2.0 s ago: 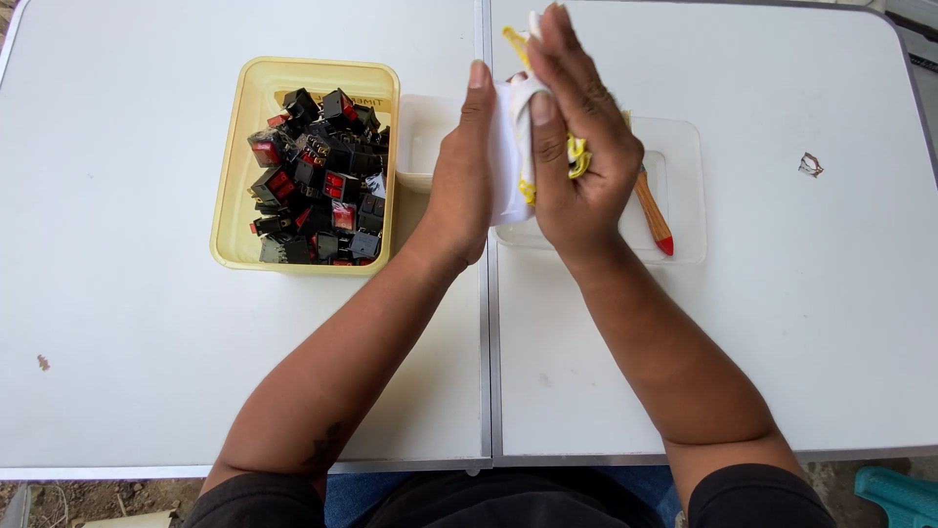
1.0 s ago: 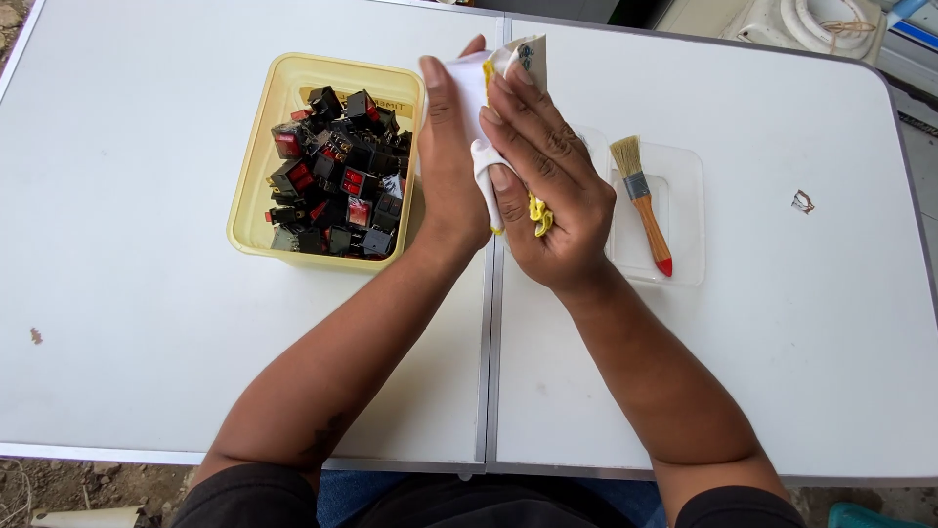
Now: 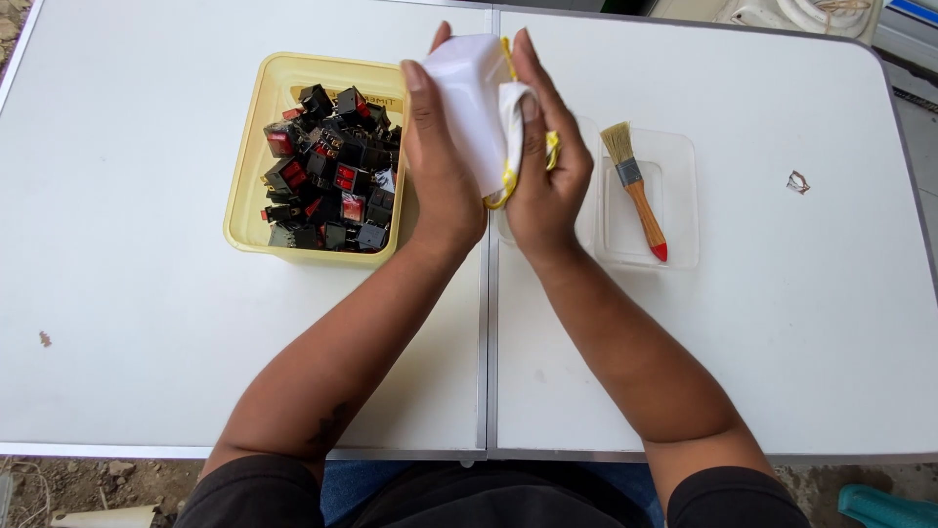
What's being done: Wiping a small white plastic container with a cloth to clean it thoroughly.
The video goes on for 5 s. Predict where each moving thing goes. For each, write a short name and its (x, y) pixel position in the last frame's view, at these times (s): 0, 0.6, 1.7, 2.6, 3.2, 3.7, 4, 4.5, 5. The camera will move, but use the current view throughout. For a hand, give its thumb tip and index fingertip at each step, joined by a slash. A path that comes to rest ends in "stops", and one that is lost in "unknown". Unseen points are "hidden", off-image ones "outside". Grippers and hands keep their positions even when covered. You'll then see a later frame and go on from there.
small white plastic container: (472, 114) (502, 149) (446, 103) (434, 85) (470, 117) (489, 127) (429, 86) (461, 102) (509, 140)
white cloth with yellow trim: (516, 129) (523, 128) (508, 121) (486, 141) (527, 142) (532, 124) (485, 145) (513, 142) (556, 129)
left hand: (407, 72)/(450, 23) (496, 63)/(547, 110) (362, 90)/(426, 20) (349, 70)/(426, 18) (399, 64)/(478, 23) (466, 37)/(529, 53) (334, 71)/(406, 14) (395, 33)/outside (483, 71)/(517, 65)
right hand: (532, 105)/(524, 51) (533, 106)/(530, 39) (516, 131)/(497, 69) (482, 179)/(458, 131) (541, 128)/(540, 73) (559, 93)/(559, 32) (491, 147)/(484, 87) (520, 109)/(526, 47) (535, 99)/(566, 36)

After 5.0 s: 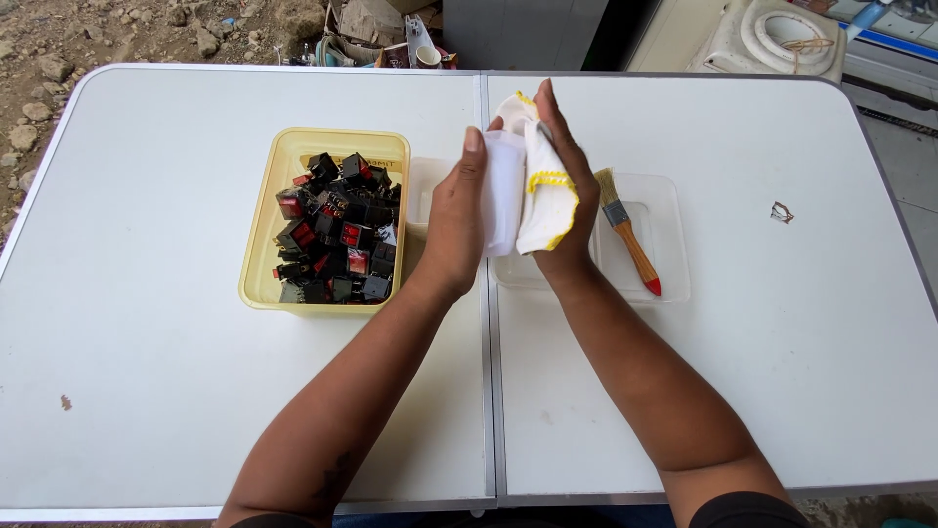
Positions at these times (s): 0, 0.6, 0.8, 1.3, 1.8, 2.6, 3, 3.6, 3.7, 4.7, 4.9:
small white plastic container: (501, 191) (491, 190) (464, 159) (499, 177) (516, 190) (509, 201) (519, 208) hidden hidden (515, 230) (472, 149)
white cloth with yellow trim: (544, 179) (509, 223) (522, 207) (552, 195) (557, 218) (552, 237) (533, 231) (495, 226) (526, 229) (615, 219) (603, 147)
left hand: (473, 134)/(506, 123) (489, 118)/(506, 176) (383, 108)/(457, 63) (456, 117)/(518, 84) (480, 133)/(538, 110) (464, 125)/(543, 134) (478, 156)/(557, 163) (534, 196)/(549, 185) (527, 188)/(551, 185) (559, 338)/(539, 215) (465, 175)/(438, 79)
right hand: (523, 154)/(547, 98) (534, 194)/(525, 126) (521, 170)/(539, 102) (536, 145)/(559, 89) (540, 159)/(558, 101) (550, 185)/(523, 131) (532, 224)/(506, 175) (515, 278)/(464, 233) (542, 220)/(504, 186) (605, 154)/(613, 135) (653, 124)/(647, 113)

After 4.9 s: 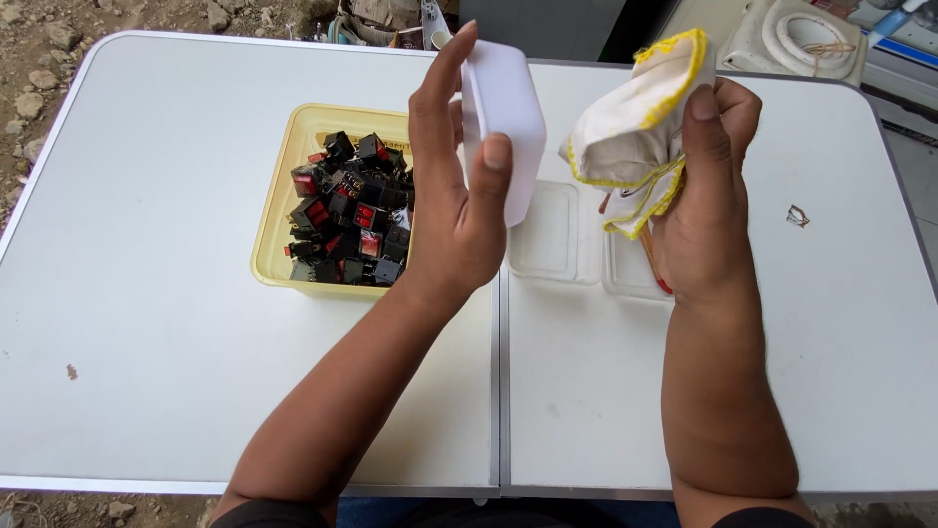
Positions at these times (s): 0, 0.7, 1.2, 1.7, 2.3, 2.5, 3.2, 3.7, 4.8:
small white plastic container: (506, 126) (524, 144) (501, 227) (496, 232) (511, 214) (509, 228) (506, 221) (540, 215) (551, 224)
white cloth with yellow trim: (638, 132) (495, 221) (552, 194) (551, 195) (534, 247) (576, 197) (574, 199) (630, 199) (612, 288)
left hand: (499, 153)/(473, 52) (499, 75)/(496, 169) (530, 100)/(560, 139) (534, 131)/(561, 152) (552, 119)/(560, 168) (549, 120)/(559, 167) (545, 116)/(569, 156) (566, 144)/(602, 122) (568, 330)/(597, 71)
right hand: (694, 108)/(684, 98) (487, 250)/(469, 257) (531, 221)/(511, 210) (530, 207)/(514, 200) (514, 258)/(497, 251) (550, 190)/(538, 174) (552, 193)/(545, 183) (626, 137)/(616, 143) (576, 305)/(577, 272)

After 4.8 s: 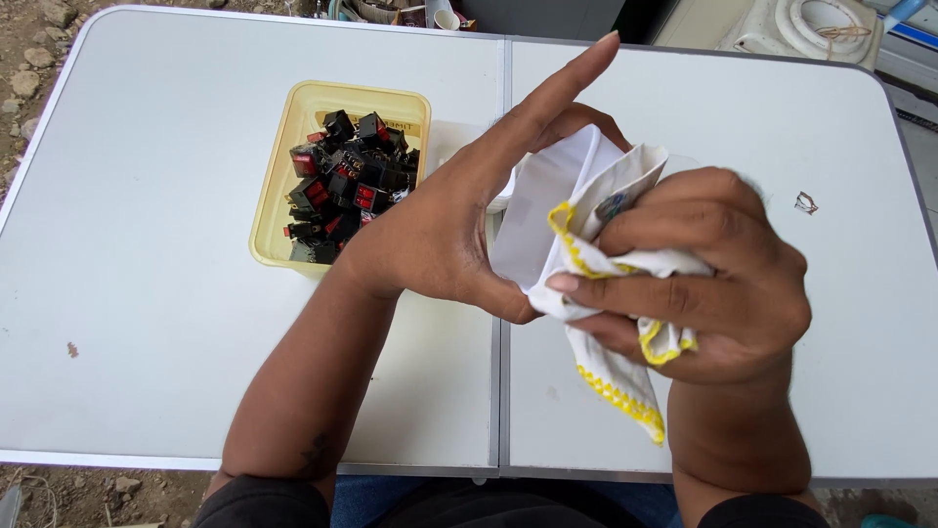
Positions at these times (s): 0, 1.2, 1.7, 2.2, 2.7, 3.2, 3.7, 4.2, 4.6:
small white plastic container: (554, 210) (539, 216) (548, 214) (543, 205) (550, 228) (552, 229) (545, 227) (539, 223) (554, 226)
white cloth with yellow trim: (616, 276) (613, 262) (634, 185) (560, 307) (620, 218) (646, 192) (600, 272) (599, 260) (635, 190)
left hand: (570, 318)/(604, 51) (554, 308)/(613, 138) (557, 303)/(597, 127) (547, 305)/(609, 130) (555, 301)/(607, 134) (572, 321)/(604, 76) (571, 325)/(592, 50) (562, 317)/(584, 65) (561, 315)/(598, 72)
right hand: (578, 293)/(580, 259) (582, 256)/(595, 240) (607, 173)/(632, 159) (533, 309)/(551, 273) (595, 212)/(627, 210) (642, 154)/(673, 179) (599, 245)/(631, 257) (603, 217)/(632, 242) (634, 148)/(651, 180)

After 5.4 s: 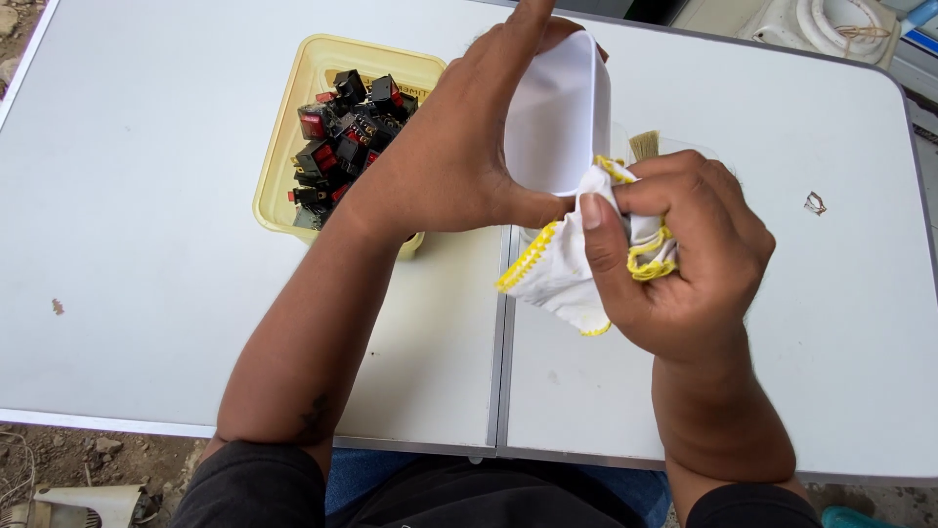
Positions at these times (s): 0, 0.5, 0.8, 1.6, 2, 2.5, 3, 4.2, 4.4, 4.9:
small white plastic container: (557, 114) (641, 245) (659, 239) (632, 115) (609, 69) (533, 24) (590, 106) (625, 161) (611, 162) (630, 198)
white cloth with yellow trim: (589, 252) (723, 118) (764, 109) (634, 204) (646, 156) (679, 145) (634, 182) (693, 160) (673, 164) (699, 145)
left hand: (599, 215)/outside (626, 319)/(690, 117) (655, 325)/(721, 103) (601, 249)/(660, 60) (669, 168)/(513, 9) (599, 91)/outside (601, 215)/(595, 13) (632, 260)/(622, 82) (613, 258)/(612, 74) (627, 283)/(628, 114)
right hand: (616, 178)/(640, 200) (747, 57)/(750, 96) (831, 36)/(833, 83) (658, 134)/(699, 155) (667, 115)/(689, 119) (714, 122)/(709, 80) (646, 129)/(665, 141) (718, 71)/(717, 125) (697, 81)/(696, 133) (706, 64)/(709, 116)

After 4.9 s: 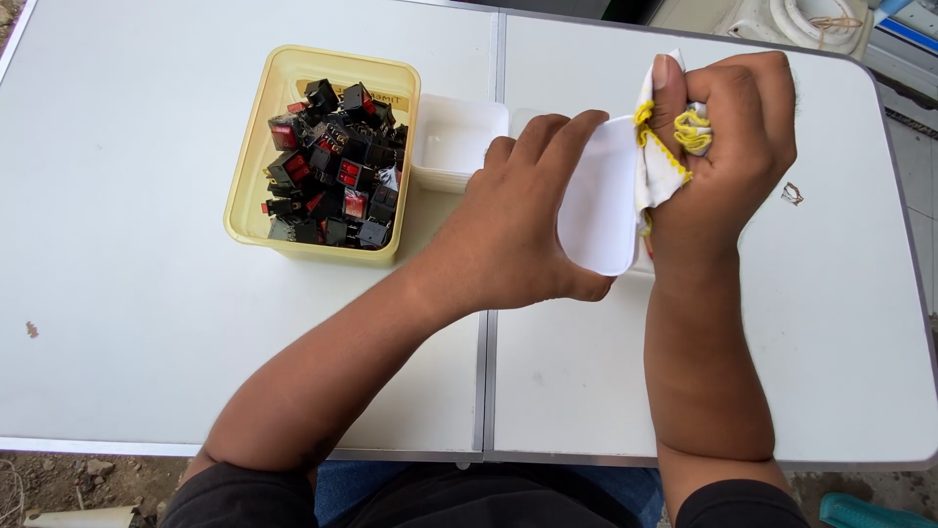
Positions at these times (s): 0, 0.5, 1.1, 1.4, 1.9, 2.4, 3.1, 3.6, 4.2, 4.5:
small white plastic container: (601, 195) (587, 145) (549, 137) (544, 137) (526, 117) (538, 163) (539, 184) (599, 276) (590, 171) (589, 111)
white cloth with yellow trim: (664, 139) (653, 134) (597, 166) (593, 155) (571, 158) (583, 171) (580, 166) (648, 118) (649, 249) (628, 206)
left hand: (603, 280)/(594, 111) (604, 249)/(582, 80) (581, 224)/(542, 73) (568, 221)/(540, 82) (562, 195)/(521, 69) (558, 234)/(548, 99) (555, 261)/(561, 108) (530, 343)/(652, 207) (526, 244)/(639, 88) (583, 265)/(583, 30)
right hand: (665, 58)/(671, 110) (673, 54)/(681, 103) (610, 87)/(624, 123) (621, 82)/(629, 125) (590, 93)/(602, 138) (596, 96)/(611, 141) (605, 93)/(618, 142) (695, 51)/(694, 108) (654, 186)/(607, 74) (590, 173)/(621, 40)

